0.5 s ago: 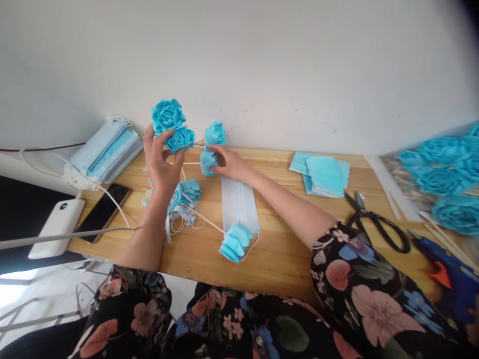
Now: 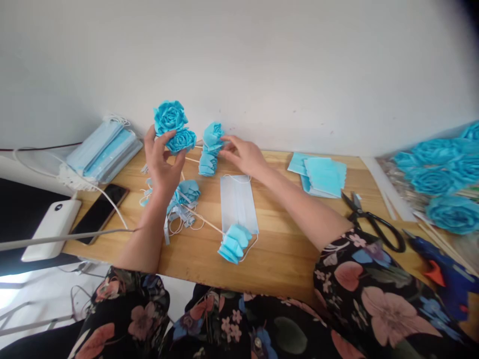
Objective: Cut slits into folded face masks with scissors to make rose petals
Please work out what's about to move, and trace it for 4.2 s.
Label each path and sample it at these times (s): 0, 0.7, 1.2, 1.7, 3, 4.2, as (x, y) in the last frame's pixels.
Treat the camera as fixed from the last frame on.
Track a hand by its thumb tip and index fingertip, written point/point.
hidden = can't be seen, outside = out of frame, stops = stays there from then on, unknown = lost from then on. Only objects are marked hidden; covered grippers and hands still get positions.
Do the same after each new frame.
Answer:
blue mask rose on a stick: (170, 118) (168, 119) (163, 117) (157, 113) (206, 133) (189, 116)
blue mask rose on a stick: (181, 141) (180, 142) (176, 139) (171, 137) (205, 156) (208, 155)
left hand: (185, 152)/(175, 134) (182, 152)/(174, 134) (178, 149)/(168, 134) (177, 151)/(171, 131) (206, 168)/(186, 124) (199, 168)/(198, 153)
right hand: (220, 154)/(218, 140) (214, 126)/(213, 134) (212, 122)/(208, 126) (230, 132)/(219, 126) (253, 160)/(243, 157) (194, 124)/(181, 107)

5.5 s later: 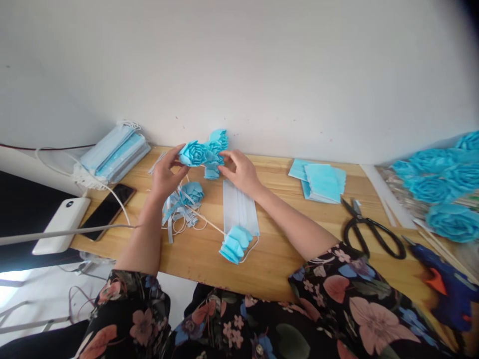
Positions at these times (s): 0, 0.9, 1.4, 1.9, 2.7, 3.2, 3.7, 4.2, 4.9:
blue mask rose on a stick: (194, 154) (171, 135) (210, 131) (211, 134) stops
blue mask rose on a stick: (192, 193) (192, 193) (192, 193) (192, 193) (192, 193) (190, 195) (191, 196) (216, 165) (235, 190)
left hand: (189, 166)/(186, 146) (176, 152)/(161, 130) (201, 142)/(200, 122) (191, 142)/(193, 124) (184, 196)/(187, 192) (175, 200)/(178, 187) (171, 192)/(174, 191) (169, 190)/(173, 178) (222, 196)/(227, 197)
right hand: (219, 166)/(218, 157) (219, 169)/(216, 159) (220, 169)/(216, 159) (229, 163)/(225, 151) (237, 159)/(231, 150) (202, 197)/(191, 179) (202, 194)/(188, 184) (221, 172)/(216, 159) (225, 240)/(245, 143)

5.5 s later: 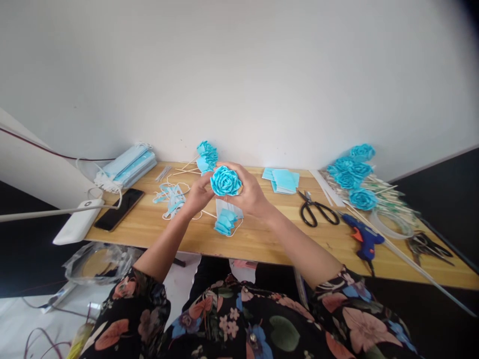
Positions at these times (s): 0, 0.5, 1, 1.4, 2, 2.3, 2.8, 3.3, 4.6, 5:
blue mask rose on a stick: (226, 182) (171, 127) (195, 152) (195, 148) (196, 148) (194, 151) (184, 137) (193, 139) (195, 142) (191, 140)
left hand: (225, 187)/(223, 185) (180, 148)/(181, 149) (185, 158)/(187, 161) (189, 159)/(191, 163) (189, 159)/(191, 163) (184, 160)/(186, 163) (180, 150)/(184, 150) (191, 151)/(193, 155) stops
right hand: (212, 200)/(215, 168) (250, 180)/(247, 158) (255, 194)/(250, 186) (256, 195)/(250, 189) stops

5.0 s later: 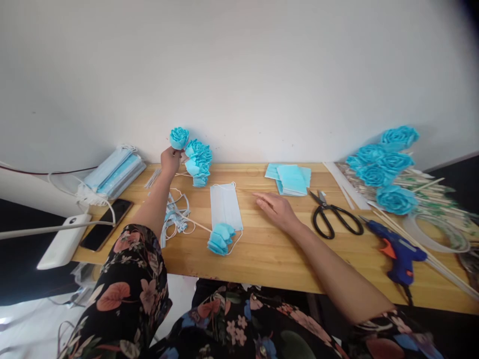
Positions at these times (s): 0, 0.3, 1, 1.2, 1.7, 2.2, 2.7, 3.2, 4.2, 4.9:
left hand: (178, 152)/(182, 153) (178, 149)/(181, 152) (183, 152)/(185, 152) (182, 153)/(185, 152) (182, 152)/(185, 149) (181, 153)/(182, 147) (171, 154)/(174, 148) (187, 174)/(187, 174) (180, 168)/(178, 172) (182, 171)/(179, 174)
right hand: (258, 200)/(251, 195) (257, 200)/(251, 196) (258, 200)/(251, 196) (257, 200)/(250, 197) (258, 199)/(251, 197) (257, 200)/(250, 196) (257, 199)/(250, 195) (238, 192)/(233, 192) (204, 187)/(198, 181) (204, 189)/(196, 185)

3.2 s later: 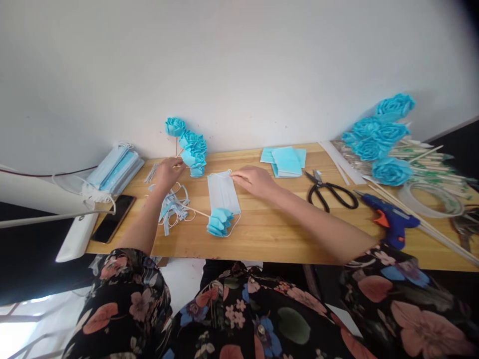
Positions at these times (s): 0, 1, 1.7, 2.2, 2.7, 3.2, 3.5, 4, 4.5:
left hand: (184, 166)/(184, 166) (178, 161)/(176, 165) (179, 164)/(176, 167) (179, 185)/(178, 173) (193, 222)/(189, 207) (195, 223)/(196, 212) (196, 223)/(198, 214) (197, 223)/(203, 218) (207, 211)/(210, 214)
right hand: (234, 178)/(229, 179) (202, 177)/(195, 172) (202, 178)/(194, 175) (244, 189)/(231, 183) (320, 238)/(319, 214) (311, 240)/(299, 227) (311, 242)/(297, 230) (312, 241)/(298, 232) (311, 240)/(300, 233)

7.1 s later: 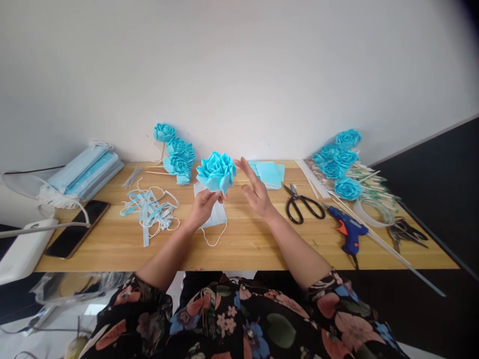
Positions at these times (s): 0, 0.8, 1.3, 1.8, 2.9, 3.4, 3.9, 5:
large blue mask rose on a stick: (216, 172) (240, 189) (238, 184) (238, 177) (236, 182) (240, 184) (210, 160) (158, 144)
left hand: (222, 192)/(224, 199) (229, 201)/(231, 208) (227, 199)/(229, 207) (227, 196)/(227, 204) (221, 192)/(221, 199) (222, 191)/(223, 197) (200, 178)/(200, 182) (154, 160)/(159, 162)
right hand: (242, 188)/(238, 158) (235, 220)/(248, 151) (239, 213)/(254, 147) (243, 213)/(253, 146) (243, 211)/(251, 148) (237, 210)/(243, 152) (246, 188)/(240, 158) (236, 183)/(231, 177)

